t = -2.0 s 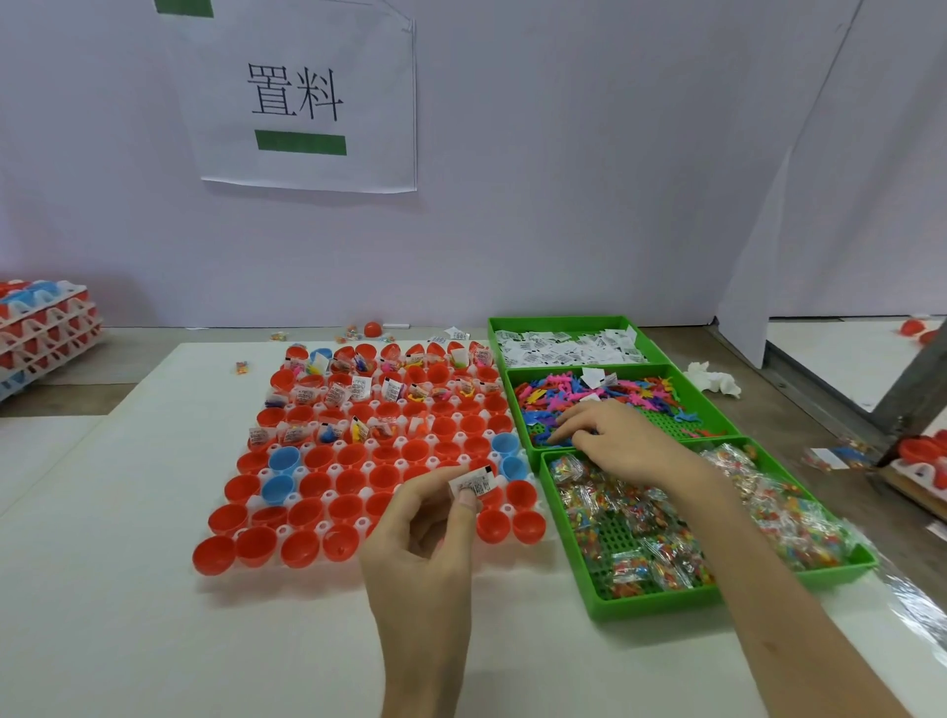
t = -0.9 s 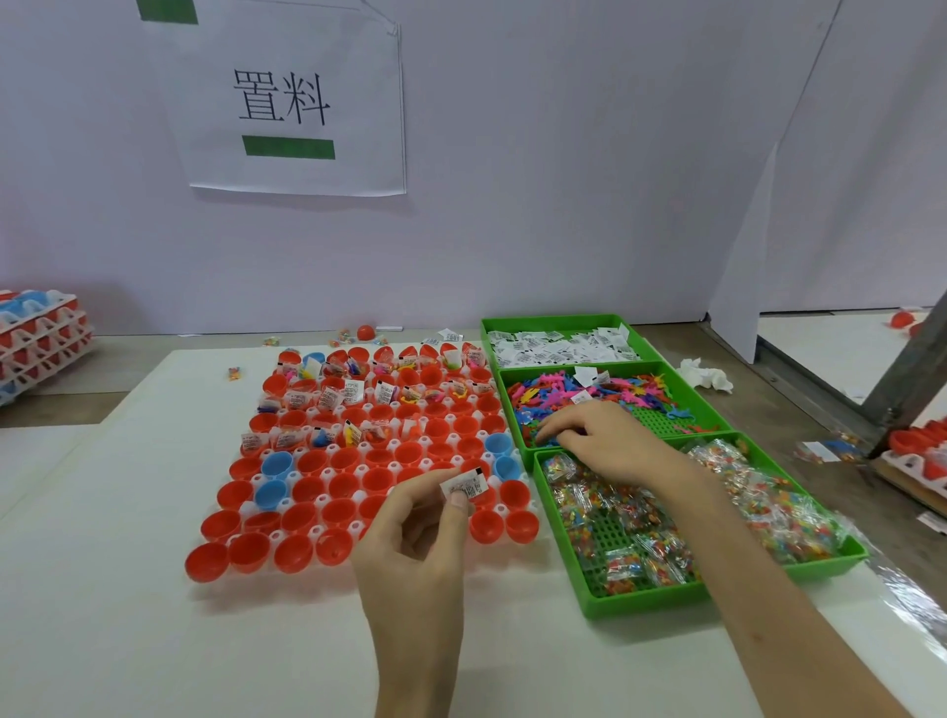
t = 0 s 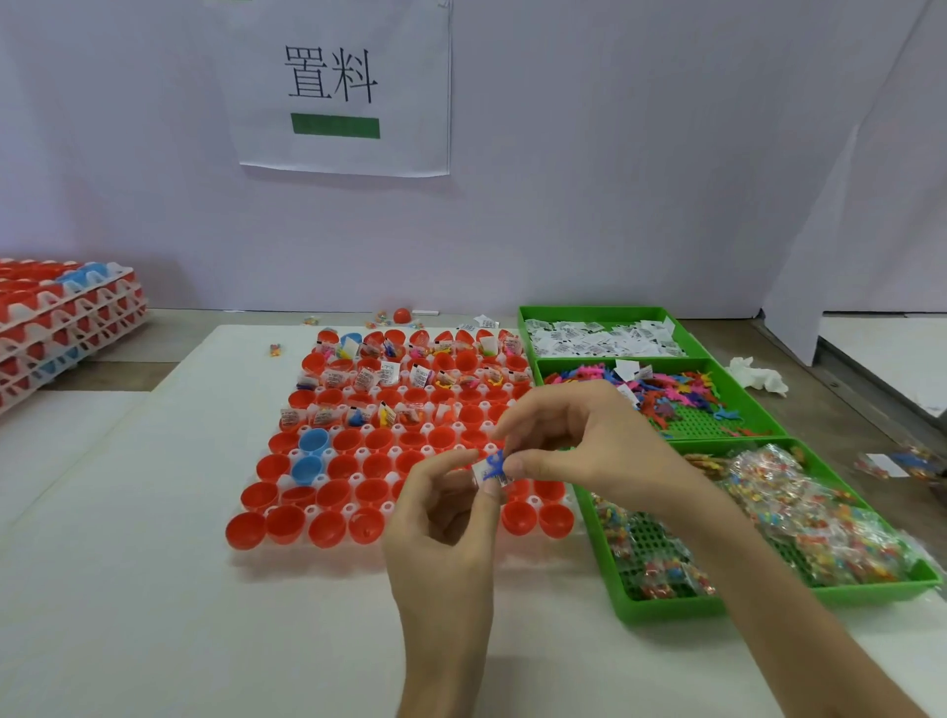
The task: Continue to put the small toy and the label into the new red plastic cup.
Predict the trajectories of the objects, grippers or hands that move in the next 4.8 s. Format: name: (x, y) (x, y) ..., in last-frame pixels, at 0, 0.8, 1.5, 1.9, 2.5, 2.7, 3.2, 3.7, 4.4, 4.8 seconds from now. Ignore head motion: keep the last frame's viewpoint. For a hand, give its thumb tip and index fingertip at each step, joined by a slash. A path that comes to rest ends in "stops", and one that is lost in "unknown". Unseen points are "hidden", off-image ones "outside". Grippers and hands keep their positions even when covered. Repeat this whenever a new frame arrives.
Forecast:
white printed label: (485, 472) (481, 465) (475, 461) (528, 402) (467, 408) hidden hidden hidden hidden hidden
small blue toy: (496, 466) (491, 464) (477, 462) (526, 400) (463, 412) (468, 409) stops
left hand: (503, 475)/(487, 449) (496, 473)/(485, 440) (483, 471)/(475, 445) (526, 491)/(537, 486) (548, 507)/(557, 497) (544, 507)/(557, 497) (541, 507)/(553, 493) (543, 508)/(556, 493) (550, 513)/(556, 496) (550, 513)/(554, 496)
right hand: (500, 466)/(490, 439) (489, 467)/(482, 450) (484, 455)/(477, 450) (531, 397)/(528, 391) (460, 400)/(454, 395) (464, 398)/(456, 396) (460, 410)/(460, 401) (463, 389)/(459, 393) (605, 353)/(606, 356) (600, 355)/(594, 347)

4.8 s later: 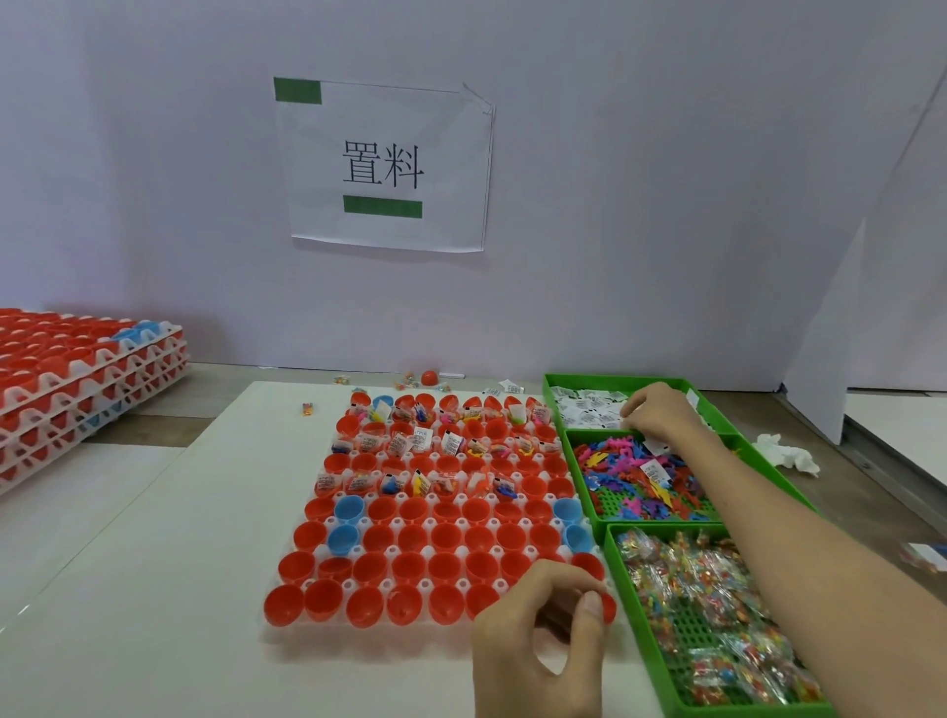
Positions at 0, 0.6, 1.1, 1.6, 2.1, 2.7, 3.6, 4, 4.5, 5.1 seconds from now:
white printed label: hidden (648, 396) (605, 486) (540, 557) (529, 550) (543, 565) (547, 556) (549, 554) stops
clear packet of colorful candy: hidden hidden hidden hidden hidden hidden (597, 521) (556, 566) stops
white printed label: hidden hidden (607, 461) (555, 572) (592, 488) hidden hidden (660, 462) stops
left hand: (604, 607)/(606, 586) (601, 603)/(609, 604) (586, 576)/(562, 520) (546, 565)/(554, 551) (531, 556)/(535, 545) (540, 566)/(571, 570) (541, 558)/(574, 547) (533, 567)/(577, 551) (561, 575)/(578, 567) (562, 574)/(573, 570)
right hand: (626, 426)/(620, 418) (657, 390)/(652, 391) (608, 474)/(609, 467) (551, 560)/(545, 537) (592, 495)/(593, 494) (641, 502)/(638, 488) (596, 515)/(591, 508) (559, 553)/(556, 543) (627, 463)/(616, 457) (643, 488)/(627, 486)

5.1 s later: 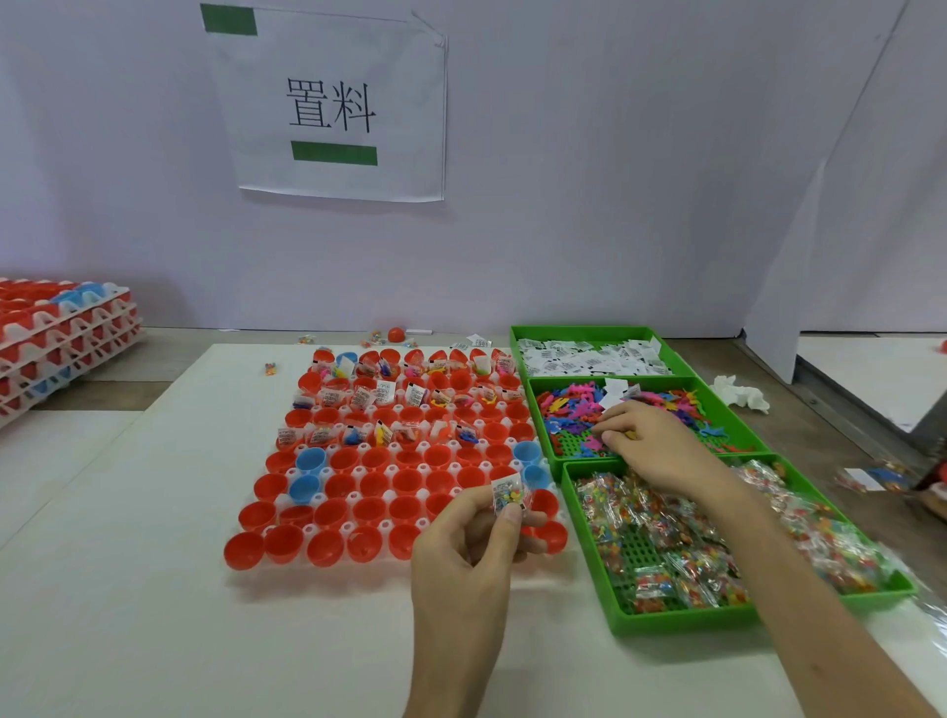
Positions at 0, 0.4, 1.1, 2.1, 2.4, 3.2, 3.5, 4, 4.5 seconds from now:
white printed label: (507, 489) (508, 489) (513, 497) (519, 496) (514, 491) (534, 499) (532, 500) (523, 493) (524, 420)
clear packet of colorful candy: (509, 496) (509, 496) (514, 504) (519, 503) (515, 498) (535, 507) (534, 507) (523, 499) (514, 425)
small red toy: hidden hidden hidden (551, 418) (528, 454) (532, 480) hidden hidden hidden
left hand: (513, 506)/(524, 501) (515, 508)/(524, 499) (510, 509)/(533, 503) (525, 513)/(543, 505) (518, 507)/(536, 493) (537, 510)/(525, 500) (535, 511)/(525, 519) (527, 503)/(523, 512) (498, 490)/(512, 490)
right hand: (601, 428)/(587, 429) (602, 418)/(584, 408) (615, 436)/(600, 419) (556, 418)/(548, 386) (526, 440)/(525, 430) (528, 471)/(522, 471) (529, 486)/(518, 481) (524, 483)/(516, 473) (530, 425)/(528, 411)

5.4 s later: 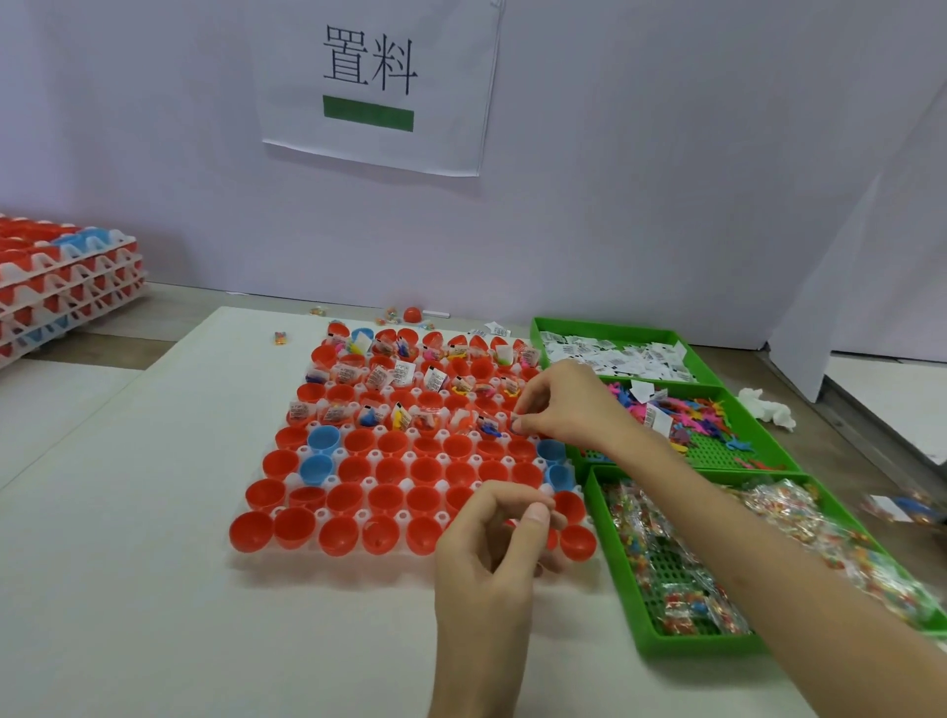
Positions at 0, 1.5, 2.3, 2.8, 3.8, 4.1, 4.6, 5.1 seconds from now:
white printed label: hidden (649, 432) (660, 498) (636, 486) (573, 502) (567, 513) (566, 512) (573, 521)
clear packet of colorful candy: hidden hidden (639, 509) (625, 499) (556, 501) (561, 517) hidden hidden
left hand: (546, 496)/(561, 505) (580, 528)/(606, 530) (575, 526)/(605, 535) (587, 525)/(605, 534) (547, 508)/(558, 490) (577, 529)/(578, 496) (561, 514)/(572, 510) (564, 526)/(566, 527)
right hand: (506, 426)/(506, 418) (642, 421)/(638, 424) (645, 515)/(656, 503) (623, 498)/(629, 490) (544, 524)/(563, 505) (561, 525)/(561, 487) (633, 398)/(623, 394) (599, 416)/(607, 414)

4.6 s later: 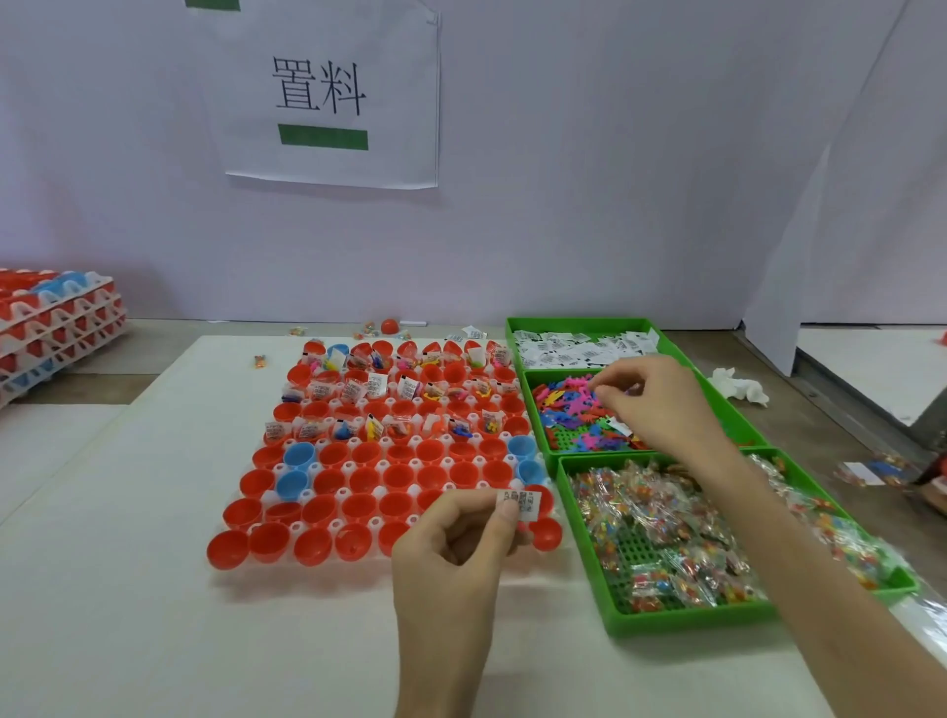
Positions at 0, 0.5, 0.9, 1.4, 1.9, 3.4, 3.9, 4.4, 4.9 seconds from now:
white printed label: (519, 503) (530, 512) (517, 501) (488, 494) (497, 501) (519, 410) hidden hidden hidden
small pink toy: hidden hidden (553, 404) (508, 510) (504, 507) (517, 414) (516, 416) stops
left hand: (516, 506)/(523, 501) (522, 518)/(522, 518) (509, 508)/(509, 513) (500, 495)/(507, 499) (512, 505)/(513, 497) (502, 506)/(522, 489) (504, 508)/(525, 501) (500, 511)/(523, 508) (513, 507)/(536, 508)
right hand: (595, 388)/(584, 385) (570, 409)/(575, 406) (554, 402)/(551, 398) (511, 492)/(496, 488) (507, 488)/(493, 479) (507, 406)/(514, 407) (509, 423)/(505, 425) (505, 428)/(511, 418) (570, 345)/(567, 348)

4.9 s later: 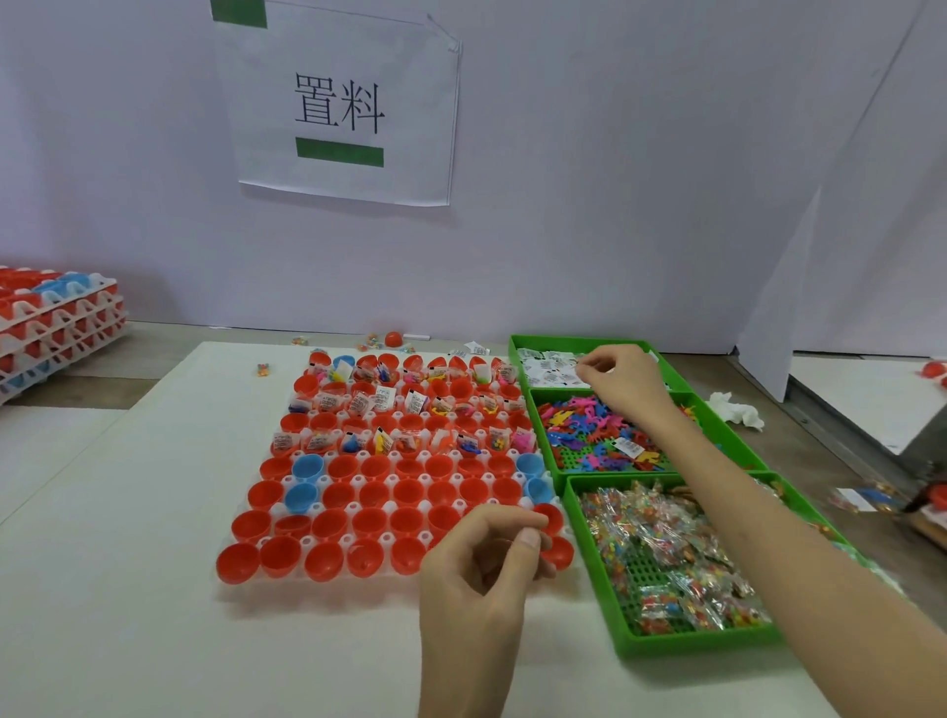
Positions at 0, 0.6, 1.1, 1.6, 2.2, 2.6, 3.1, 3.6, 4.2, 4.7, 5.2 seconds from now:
white printed label: hidden hidden (611, 369) (627, 421) (644, 406) (630, 451) (588, 419) (550, 403) (551, 413) (556, 418) (569, 410)
clear packet of colorful candy: hidden hidden hidden hidden hidden (612, 445) (586, 422) (552, 408) (551, 416) hidden hidden
left hand: (532, 526)/(558, 529) (558, 549)/(583, 550) (586, 554)/(602, 554) (652, 582)/(658, 569) (632, 479)/(639, 471) (608, 449)/(623, 434) (581, 424)/(587, 401) (542, 406)/(544, 384) (545, 414)/(546, 392) (556, 415)/(559, 397) (573, 414)/(575, 392)
right hand: (577, 365)/(574, 368) (604, 368)/(596, 377) (618, 363)/(612, 360) (625, 417)/(628, 412) (641, 404)/(647, 400) (623, 446)/(634, 436) (617, 416)/(608, 411) (583, 455)/(581, 451) (593, 431)/(602, 429) (582, 420)/(583, 403) (581, 405)/(584, 394)

